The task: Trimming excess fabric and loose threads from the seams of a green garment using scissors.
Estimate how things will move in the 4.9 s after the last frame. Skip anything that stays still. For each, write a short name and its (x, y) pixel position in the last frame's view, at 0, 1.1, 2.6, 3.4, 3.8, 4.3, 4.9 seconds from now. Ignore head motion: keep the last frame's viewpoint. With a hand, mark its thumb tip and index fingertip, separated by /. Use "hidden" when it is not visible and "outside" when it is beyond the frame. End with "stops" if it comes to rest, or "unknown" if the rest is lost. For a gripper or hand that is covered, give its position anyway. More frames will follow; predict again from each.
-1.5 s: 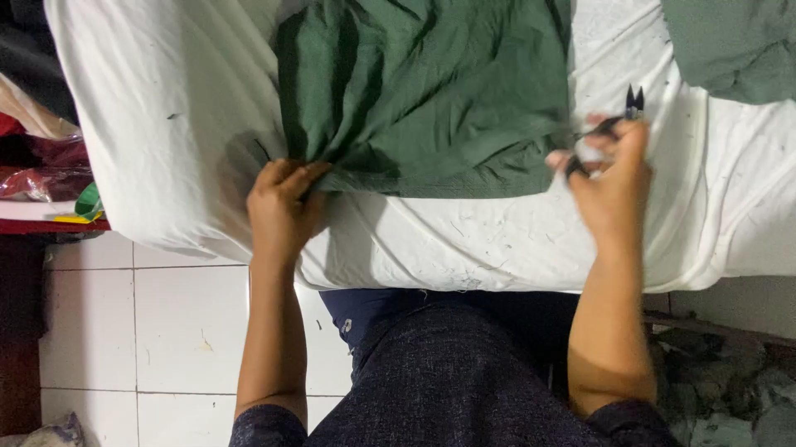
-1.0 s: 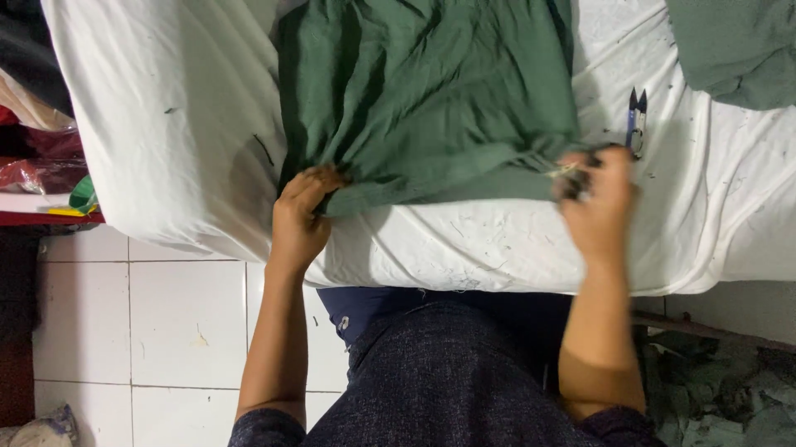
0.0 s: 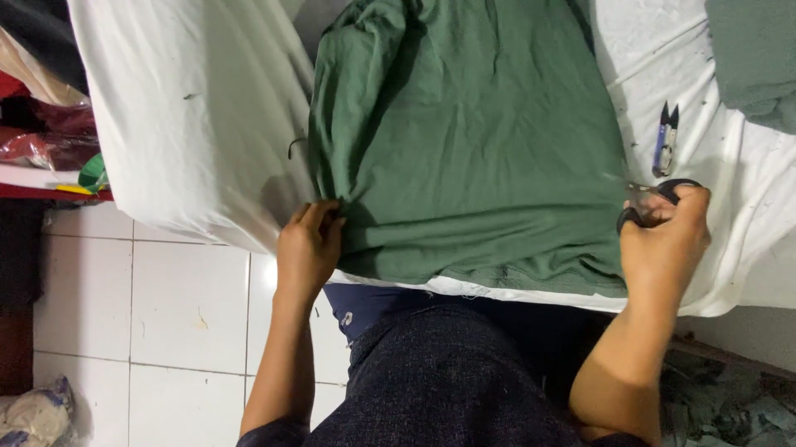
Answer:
green T-shirt: (463, 139) (465, 127) (464, 130) (477, 130) (471, 126) (470, 128) (466, 142)
black-handled scissors: (649, 199) (518, 166) (484, 156) (392, 69) (358, 79) (403, 85) (542, 182)
left hand: (339, 220)/(335, 204) (395, 214)/(389, 219) (357, 199)/(358, 207) (323, 90)/(332, 99) (319, 90)/(332, 99) (318, 91)/(325, 108) (328, 97)/(307, 83)
right hand: (631, 210)/(669, 192) (485, 166)/(511, 146) (458, 160)/(483, 148) (382, 76)/(395, 64) (343, 97)/(370, 77) (381, 97)/(408, 88) (527, 191)/(543, 181)

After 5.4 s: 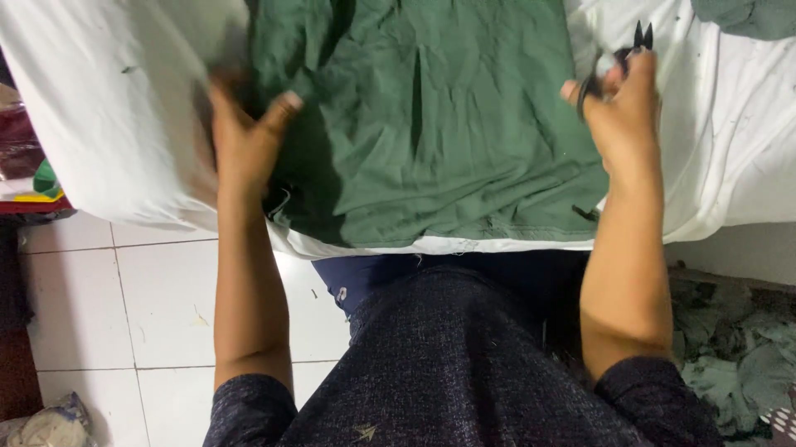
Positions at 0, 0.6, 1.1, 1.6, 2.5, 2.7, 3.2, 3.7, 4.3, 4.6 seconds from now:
green T-shirt: (423, 99) (416, 12) (444, 44) (427, 71) outside (458, 52) (455, 69) (445, 73) (439, 73) (422, 84)
black-handled scissors: (602, 72) (700, 0) (765, 21) (576, 19) (635, 69) (652, 83) (601, 99) (544, 161) (573, 39) (478, 141)
left hand: (291, 100)/(252, 85) (187, 21)/outside (200, 61)/(193, 9) (296, 65)/(263, 61) outside (267, 103)/(256, 98) (313, 128)/(283, 90) (265, 150)/(276, 144) (407, 158)/(406, 139) (369, 151)/(373, 151)
right hand: (568, 88)/(605, 74) outside (716, 22)/(750, 9) (537, 46)/(587, 23) unknown

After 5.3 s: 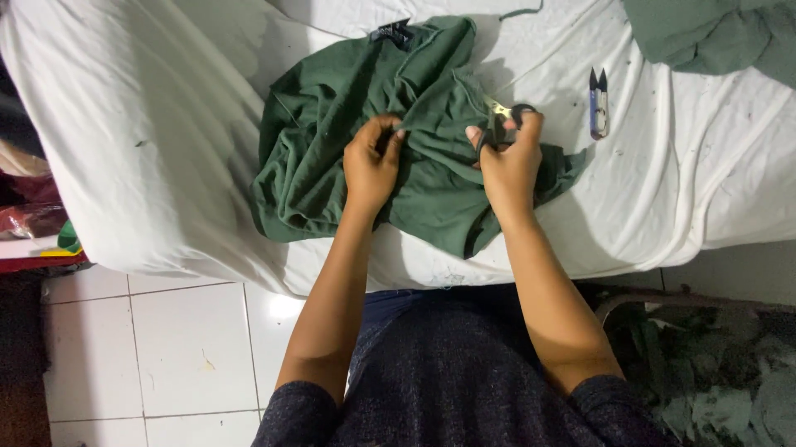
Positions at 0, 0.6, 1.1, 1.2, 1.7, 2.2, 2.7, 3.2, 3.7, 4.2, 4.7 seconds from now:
green T-shirt: (398, 137) (393, 130) (388, 133) (386, 133) (379, 134) (377, 137) (381, 135) (379, 135) (389, 140) (386, 146) (383, 146)
black-handled scissors: (500, 119) (406, 272) (492, 188) (489, 185) (416, 144) (466, 140) (443, 148) (471, 150) (500, 209) (428, 200) (464, 227)
left hand: (399, 129)/(400, 122) (413, 154)/(401, 136) (381, 162)/(382, 139) (382, 153)/(389, 140) (399, 195)/(381, 135) (402, 190)/(388, 138) (409, 171)/(391, 134) (407, 172)/(392, 134) (388, 181)/(376, 144) (385, 207)/(381, 178) (380, 202)/(377, 171)
right hand: (471, 127)/(508, 116) (395, 260)/(411, 251) (460, 205)/(501, 148) (459, 206)/(496, 148) (405, 163)/(431, 138) (433, 141)/(465, 130) (421, 151)/(452, 143) (435, 156)/(462, 142) (468, 211)/(495, 196) (424, 201)/(440, 193) (432, 235)/(454, 222)

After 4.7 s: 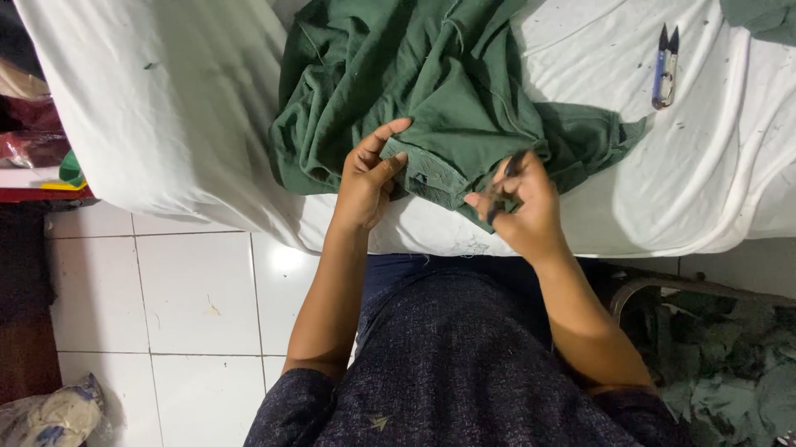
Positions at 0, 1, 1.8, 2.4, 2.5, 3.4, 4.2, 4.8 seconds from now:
black-handled scissors: (500, 191) (440, 175) (515, 146) (490, 193) (457, 180) (513, 93) (542, 43) (550, 54)
left hand: (406, 156)/(406, 122) (416, 156)/(407, 121) (394, 150)/(393, 135) (412, 178)/(395, 134) (418, 173)/(400, 140) (460, 196)/(468, 205) (454, 174)/(481, 165) (465, 60)/(462, 61)
right hand: (463, 198)/(490, 185) (435, 163)/(442, 158) (505, 143)/(533, 137) (436, 193)/(491, 176) (438, 177)/(474, 163) (483, 101)/(527, 81) (508, 56)/(554, 34) (523, 56)/(557, 49)

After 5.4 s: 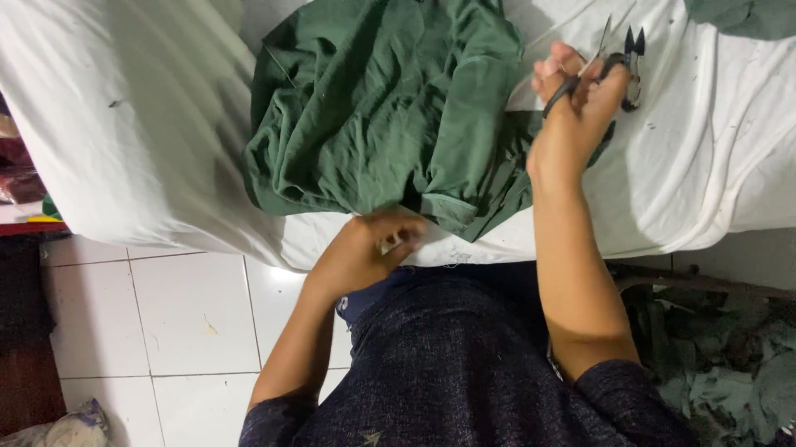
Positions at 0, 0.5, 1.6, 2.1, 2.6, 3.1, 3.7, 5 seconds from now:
green T-shirt: (392, 114) (403, 113) (415, 106) (419, 107) (414, 107) (422, 104) (419, 106) (402, 101)
black-handled scissors: (585, 72) (509, 169) (607, 99) (456, 163) (503, 132) (377, 121) (427, 138) (454, 161)
left hand: (420, 248)/(427, 226) (390, 181)/(387, 172) (418, 186)/(377, 139) (326, 138)/(289, 119) (344, 144)/(330, 123) (364, 149)/(360, 122) (393, 199)/(397, 174) (179, 124)/(177, 110)
right hand: (552, 66)/(583, 72) (477, 178)/(513, 156) (545, 113)/(584, 102) (451, 178)/(482, 131) (457, 128)/(492, 102) (371, 126)/(392, 112) (402, 146)/(438, 125) (475, 172)/(484, 146)

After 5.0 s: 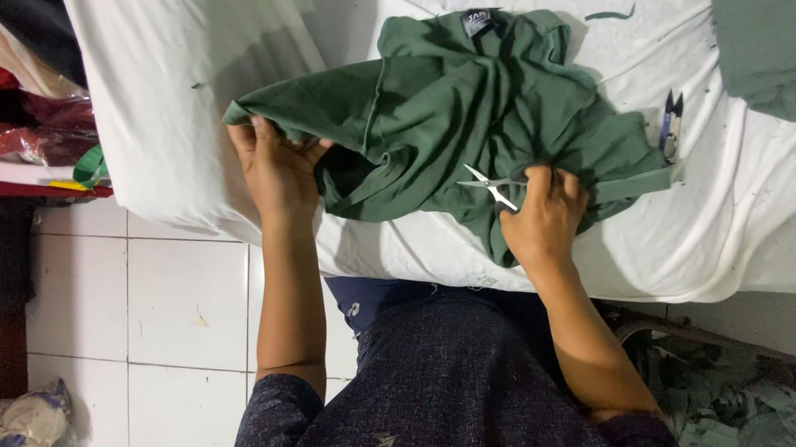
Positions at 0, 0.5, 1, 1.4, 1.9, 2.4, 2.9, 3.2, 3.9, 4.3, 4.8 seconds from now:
green T-shirt: (466, 124) (454, 87) (473, 87) (478, 77) (477, 82) (498, 73) (498, 74) (491, 79) (476, 99) (483, 86) (479, 92)
black-handled scissors: (498, 186) (594, 48) (440, 164) (410, 137) (520, 195) (431, 156) (432, 157) (504, 158) (486, 163) (456, 155) (455, 182)
left hand: (255, 114)/(253, 100) (240, 150)/(258, 129) (363, 130)/(326, 137) (376, 145)/(341, 141) (379, 152)/(339, 142) (420, 171)/(365, 149) (419, 175)/(368, 152) (389, 192)/(348, 176) (348, 224)/(344, 223) (351, 192)/(336, 175) (306, 206)/(310, 205)
right hand: (514, 199)/(532, 177) (559, 59)/(604, 34) (430, 167)/(452, 154) (393, 142)/(413, 129) (481, 189)/(510, 178) (427, 158)/(448, 145) (423, 155)/(446, 141) (472, 151)/(505, 141) (469, 165)/(478, 150) (440, 159)/(465, 145) (440, 182)/(457, 166)

